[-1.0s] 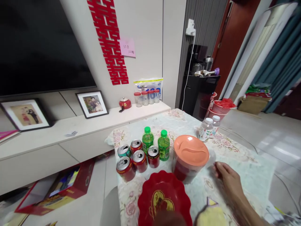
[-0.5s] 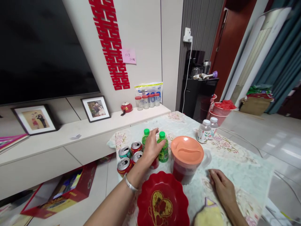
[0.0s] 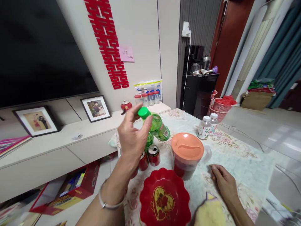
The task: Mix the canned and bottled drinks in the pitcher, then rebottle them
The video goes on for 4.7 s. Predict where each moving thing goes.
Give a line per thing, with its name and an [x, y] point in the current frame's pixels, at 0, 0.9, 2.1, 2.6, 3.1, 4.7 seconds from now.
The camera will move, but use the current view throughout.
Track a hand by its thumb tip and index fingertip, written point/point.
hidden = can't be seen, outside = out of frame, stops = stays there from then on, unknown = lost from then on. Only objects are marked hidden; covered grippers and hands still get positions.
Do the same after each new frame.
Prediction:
green plastic bottle: [157, 126] [152, 190] hidden hidden [156, 185] [159, 185]
green bottle cap: [143, 113] [149, 178] hidden [157, 173] [164, 192] [191, 191]
left hand: [151, 119]/[143, 106] [150, 183]/[145, 169] [157, 175]/[154, 167] unknown
right hand: [211, 166]/[210, 169] [185, 197]/[187, 204] [149, 182]/[150, 186] [152, 186]/[149, 190] [163, 197]/[154, 194] [205, 147]/[208, 158]

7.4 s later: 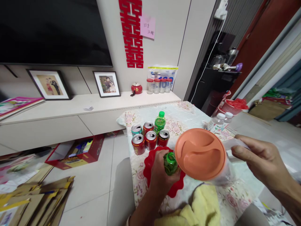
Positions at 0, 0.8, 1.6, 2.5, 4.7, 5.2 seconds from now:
right hand: [229, 147]/[243, 159] [225, 143]/[245, 155] [225, 142]/[246, 154] [223, 142]/[244, 154] [224, 139]/[245, 153] [223, 142]/[245, 154]

